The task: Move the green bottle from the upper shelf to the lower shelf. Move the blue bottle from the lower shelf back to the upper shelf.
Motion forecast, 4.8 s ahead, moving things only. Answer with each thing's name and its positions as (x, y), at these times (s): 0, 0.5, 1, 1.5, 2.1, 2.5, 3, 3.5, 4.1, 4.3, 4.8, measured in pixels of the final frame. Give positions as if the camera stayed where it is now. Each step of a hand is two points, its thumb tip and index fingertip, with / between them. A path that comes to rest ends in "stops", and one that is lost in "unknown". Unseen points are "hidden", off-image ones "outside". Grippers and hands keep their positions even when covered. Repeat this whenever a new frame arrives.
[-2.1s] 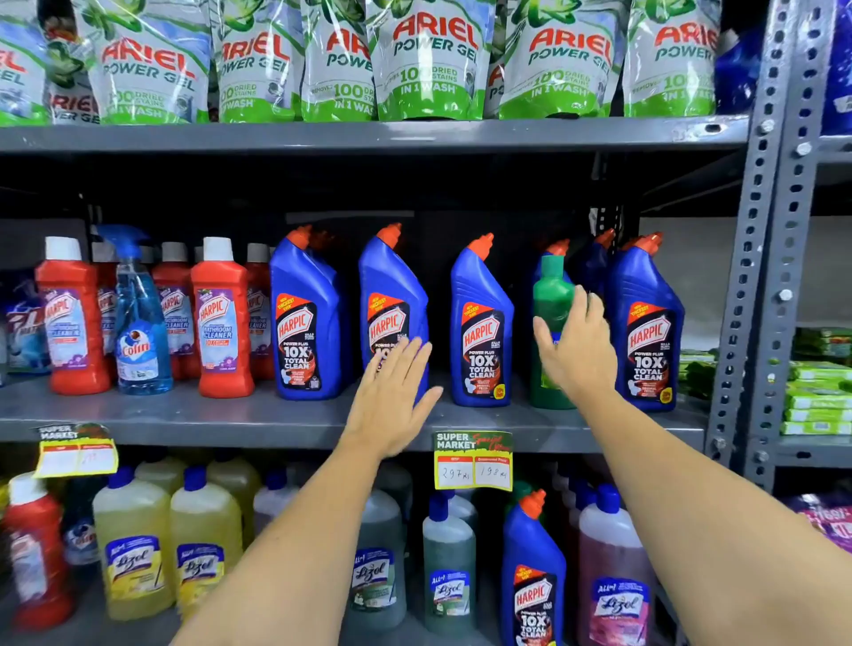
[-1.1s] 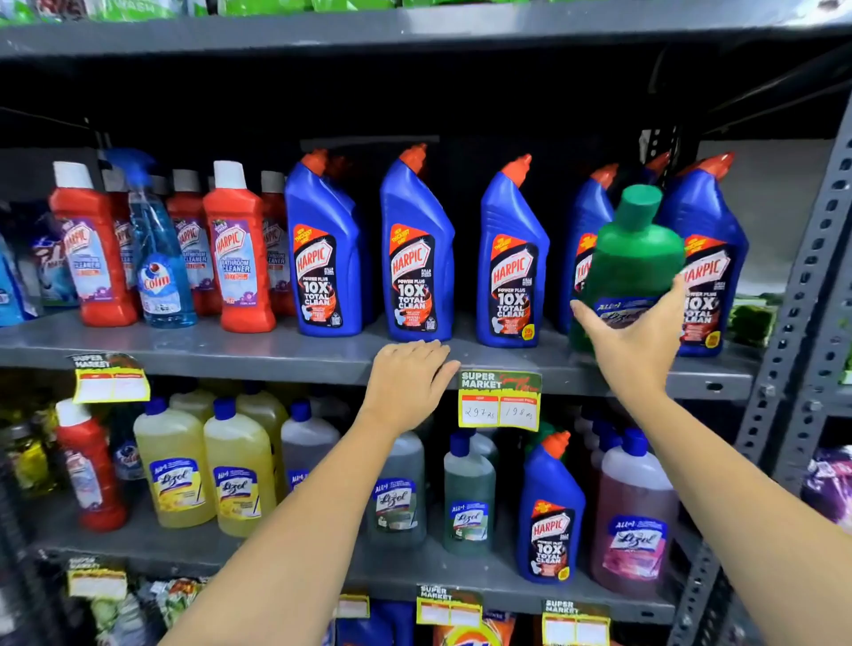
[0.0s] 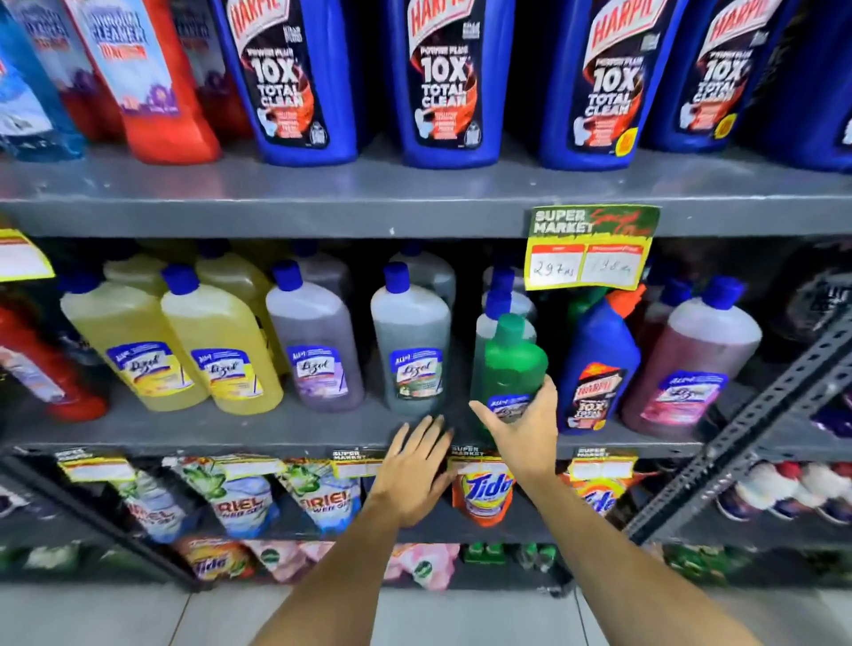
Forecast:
blue Harpic bottle: (598, 366) (598, 366) (599, 359) (682, 370) outside outside outside outside outside outside (778, 25)
left hand: (453, 465)/(448, 429) (455, 466)/(446, 432) (456, 468)/(448, 427) (453, 425)/(468, 390) (529, 205)/(511, 186) (529, 205)/(509, 185) (527, 206)/(507, 183) (528, 204)/(508, 181) (528, 207)/(503, 186) (529, 206)/(505, 184) (523, 265)/(499, 195)
right hand: (471, 404)/(527, 374) (568, 380)/(592, 369) (552, 377)/(637, 353) (606, 382)/(711, 363) (800, 42)/outside (755, 34)/outside (688, 117)/outside (671, 116)/(840, 42) (673, 116)/(825, 44) (676, 115)/(832, 39) (733, 216)/(807, 181)

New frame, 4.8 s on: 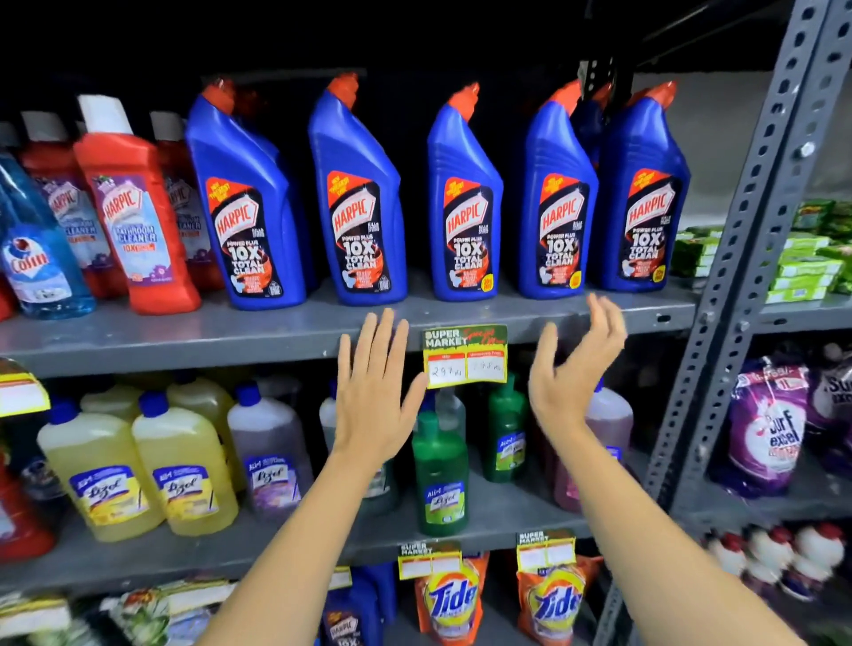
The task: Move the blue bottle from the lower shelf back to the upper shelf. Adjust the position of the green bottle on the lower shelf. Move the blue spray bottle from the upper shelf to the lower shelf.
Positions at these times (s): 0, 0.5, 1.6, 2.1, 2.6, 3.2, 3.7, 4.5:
green Lizol bottle: (441, 477) (441, 477) (512, 454) (510, 450) (511, 450) (483, 455) hidden hidden
blue Colin spray bottle: (32, 233) (32, 233) (32, 233) (32, 233) (32, 233) (32, 233) (32, 233) (69, 213)
left hand: (421, 371)/(400, 324) (417, 549)/(402, 531) (417, 566)/(408, 524) (417, 566)/(409, 521) (419, 566)/(409, 521) (240, 464)/(228, 415) outside outside
right hand: (554, 327)/(591, 303) (434, 471)/(485, 441) (482, 494)/(522, 473) (480, 493)/(521, 471) (481, 497)/(536, 468) (319, 386)/(333, 364) (19, 348)/(38, 319) outside/(39, 170)

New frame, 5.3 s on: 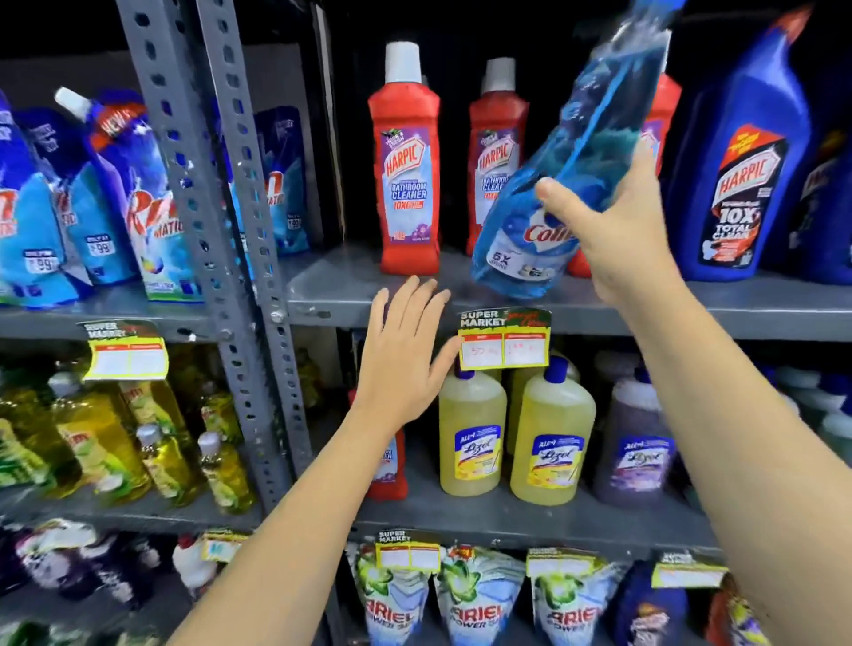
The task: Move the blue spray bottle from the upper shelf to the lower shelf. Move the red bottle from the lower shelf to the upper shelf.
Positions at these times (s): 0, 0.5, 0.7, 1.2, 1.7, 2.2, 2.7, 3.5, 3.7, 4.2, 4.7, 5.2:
blue Colin spray bottle: (572, 166) (486, 441) (477, 444) (472, 442) (470, 442) stops
red Harpic bottle: (386, 453) (386, 453) (386, 453) (386, 453) (386, 453) (386, 453) (381, 425) (565, 121) (524, 142) (510, 173) (500, 171) (499, 168)
left hand: (456, 333)/(440, 289) (432, 528)/(432, 503) (435, 536)/(428, 510) (433, 551)/(426, 516) (432, 548)/(425, 510) (431, 551)/(424, 512) (429, 555)/(420, 522) (418, 341)/(419, 309) (440, 328)/(432, 290) stops
right hand: (536, 185)/(579, 142) (467, 485)/(490, 430) (465, 479)/(486, 437) (461, 471)/(485, 432) (465, 489)/(482, 456) (482, 466)/(497, 455) (358, 445)/(392, 409) (518, 170)/(561, 130) (509, 153)/(536, 111) (493, 248)/(514, 196) (484, 260)/(503, 221) (490, 256)/(504, 222)

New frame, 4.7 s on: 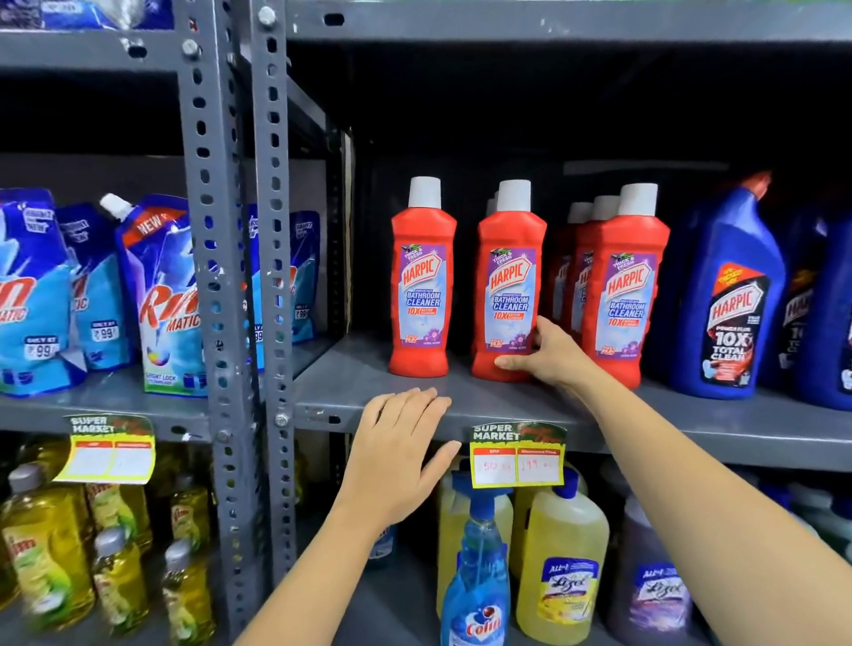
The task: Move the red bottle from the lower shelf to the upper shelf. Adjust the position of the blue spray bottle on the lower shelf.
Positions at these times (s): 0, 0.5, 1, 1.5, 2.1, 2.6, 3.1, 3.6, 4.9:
blue Colin spray bottle: (477, 575) (477, 575) (477, 575) (477, 575) (476, 577) (467, 571) (416, 553) (371, 528) (367, 523)
red Harpic bottle: (507, 284) (507, 282) (506, 282) (503, 311) stops
left hand: (452, 439)/(443, 401) (452, 438)/(442, 401) (452, 437)/(442, 400) (442, 460)/(431, 402) outside/(396, 615) outside outside outside/(381, 643) outside
right hand: (492, 367)/(510, 328) (498, 363)/(510, 329) (494, 362)/(511, 330) (580, 317)/(596, 307) (468, 604)/(495, 556) (457, 625)/(490, 558) (405, 611)/(441, 555) (364, 585)/(392, 533) (361, 582)/(388, 529)

